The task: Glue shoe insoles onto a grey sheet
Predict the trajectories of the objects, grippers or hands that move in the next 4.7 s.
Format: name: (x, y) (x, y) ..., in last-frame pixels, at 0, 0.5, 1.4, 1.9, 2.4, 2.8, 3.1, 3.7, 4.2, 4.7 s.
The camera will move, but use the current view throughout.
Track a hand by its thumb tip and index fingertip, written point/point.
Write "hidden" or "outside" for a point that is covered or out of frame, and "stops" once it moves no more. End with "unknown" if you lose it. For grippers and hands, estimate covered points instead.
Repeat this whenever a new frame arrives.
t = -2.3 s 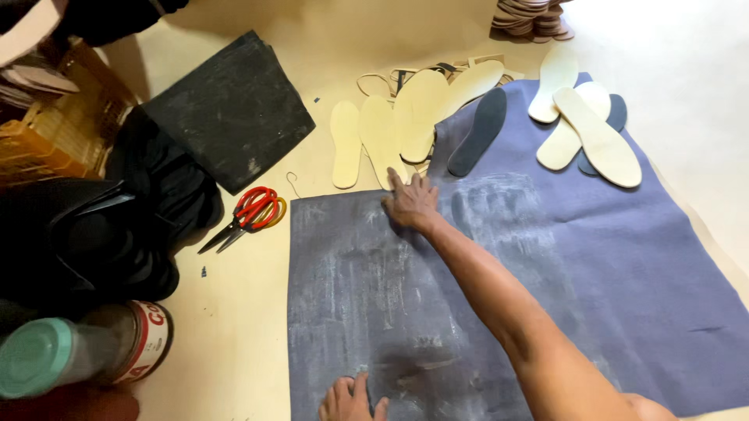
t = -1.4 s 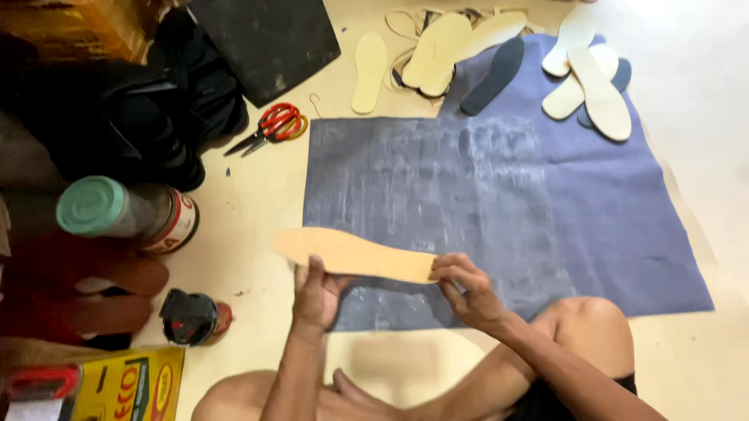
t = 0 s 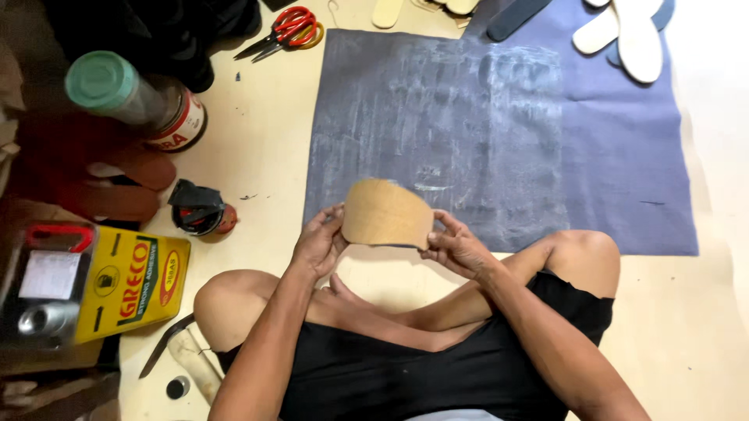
left hand: (344, 213)/(341, 209) (299, 219)/(306, 206) (299, 220)/(312, 211) (298, 219)/(312, 210) (298, 220)/(312, 211) (307, 223)/(309, 210) (308, 224)/(309, 211) (296, 219)/(290, 206) (372, 242)/(394, 196) (371, 242)/(399, 214)
right hand: (427, 238)/(427, 214) (445, 223)/(448, 206) (436, 226)/(441, 210) (434, 227)/(439, 210) (434, 228)/(440, 211) (436, 228)/(441, 212) (434, 229)/(440, 213) (435, 229)/(439, 213) (433, 228)/(436, 209) (447, 215)/(447, 209)

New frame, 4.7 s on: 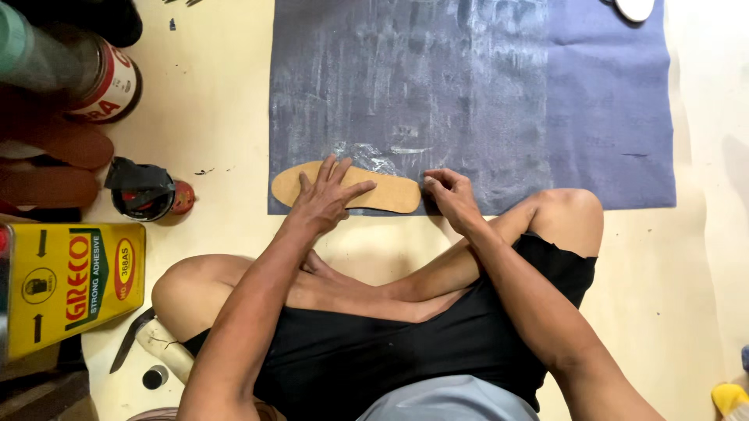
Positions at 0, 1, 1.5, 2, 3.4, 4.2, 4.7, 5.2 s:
left hand: (344, 214)/(372, 182) (344, 213)/(371, 181) (345, 214)/(369, 183) (353, 218)/(359, 185) (359, 201)/(382, 165) (352, 202)/(374, 168) (350, 197)/(374, 169) (357, 204)/(374, 162)
right hand: (424, 179)/(424, 172) (423, 192)/(418, 177) (410, 207)/(406, 191) (410, 208)/(405, 193) (425, 199)/(421, 179) (427, 197)/(421, 178) (430, 193)/(408, 172) (425, 195)/(410, 170)

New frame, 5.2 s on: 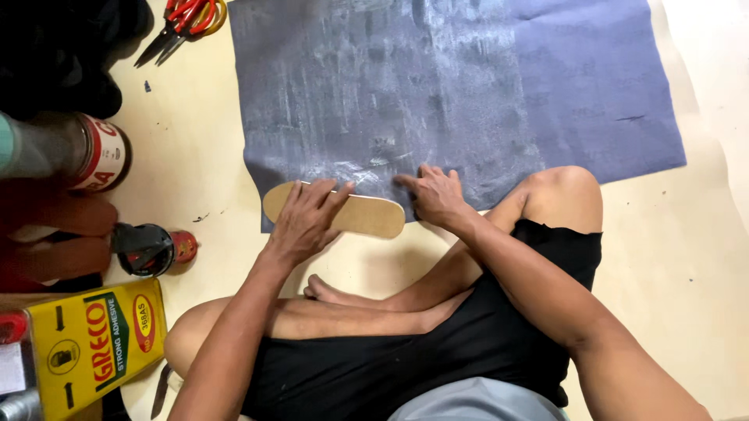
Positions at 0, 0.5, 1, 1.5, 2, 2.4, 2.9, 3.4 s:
left hand: (347, 227)/(353, 185) (348, 226)/(361, 196) (347, 229)/(360, 199) (351, 229)/(360, 202) (348, 250)/(331, 213) (291, 244)/(289, 211) (298, 248)/(274, 214) (311, 225)/(275, 209)
right hand: (416, 204)/(396, 181) (417, 205)/(412, 183) (421, 206)/(417, 182) (404, 224)/(398, 210) (402, 229)/(395, 209) (316, 268)/(312, 224) (348, 260)/(346, 212) (367, 249)/(366, 219)

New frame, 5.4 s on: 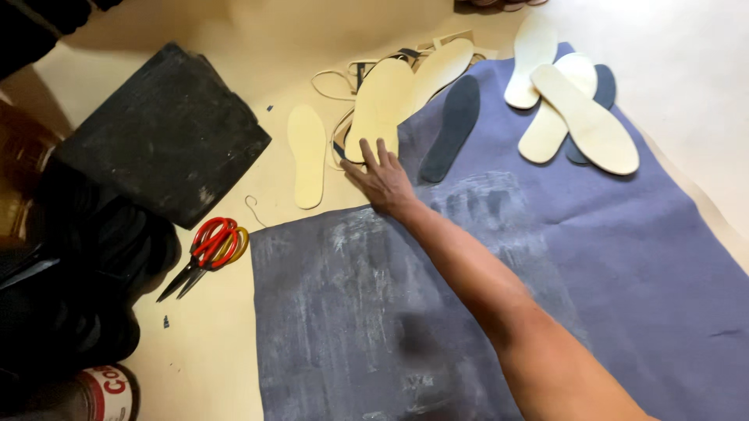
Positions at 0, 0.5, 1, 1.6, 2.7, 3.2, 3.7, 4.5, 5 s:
pair of cream insoles: (380, 105) (388, 95) (400, 109) (282, 389) hidden (222, 355) stops
tan and cream insole: (435, 71) (435, 71) (435, 71) (435, 71) (433, 81) (471, 48) (438, 192) (279, 312) (195, 375)
right hand: (363, 180)/(344, 162) (369, 151)/(359, 131) (476, 151)/(486, 113) outside (380, 143)/(391, 134) (426, 68)/(469, 38) (538, 213)/(554, 195) (495, 208)/(504, 190) (519, 148)/(522, 126)

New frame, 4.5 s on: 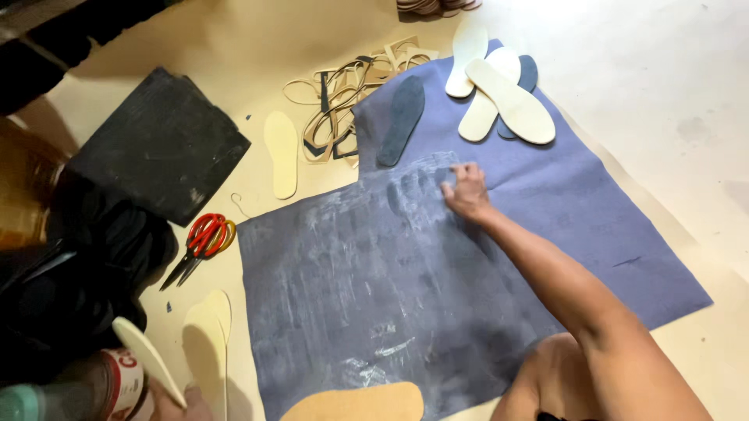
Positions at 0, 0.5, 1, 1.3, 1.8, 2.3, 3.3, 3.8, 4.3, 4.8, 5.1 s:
tan and cream insole: (250, 307) (193, 363) stops
tan and cream insole: (486, 99) (491, 93) (463, 114) (408, 236) outside (338, 417) (328, 356) stops
off-white insole: (511, 102) (511, 102) (516, 110) (507, 139) stops
right hand: (442, 188)/(448, 172) (464, 136)/(465, 117) (487, 150)/(494, 124) (426, 300)/(420, 273) (409, 371)/(413, 316) (390, 410)/(378, 387) (398, 334)/(399, 310) (396, 335)/(397, 312) (393, 335)/(394, 312) (396, 333)/(397, 311) (400, 330)/(402, 308)

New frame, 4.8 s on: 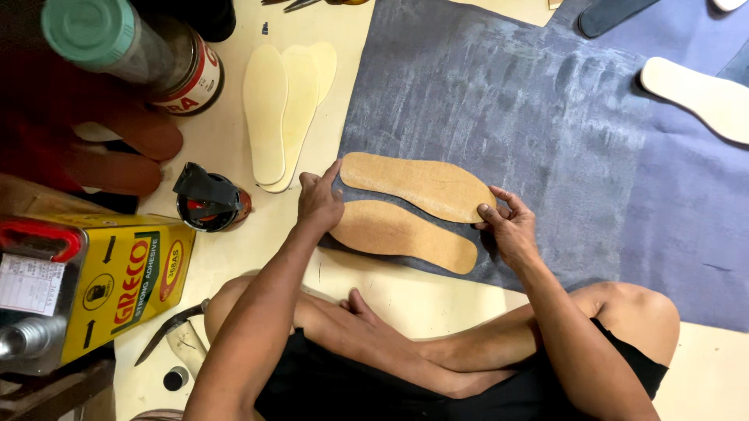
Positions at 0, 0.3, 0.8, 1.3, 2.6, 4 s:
left hand: (340, 191)/(338, 164) (350, 190)/(340, 164) (402, 189)/(430, 152) (397, 187)/(438, 180) (390, 187)/(427, 186) (403, 211)/(422, 186)
right hand: (482, 207)/(492, 189) (484, 207)/(494, 189) (486, 201)/(494, 184) (500, 193)/(500, 184) (476, 232)/(491, 185) (481, 235)/(467, 208)

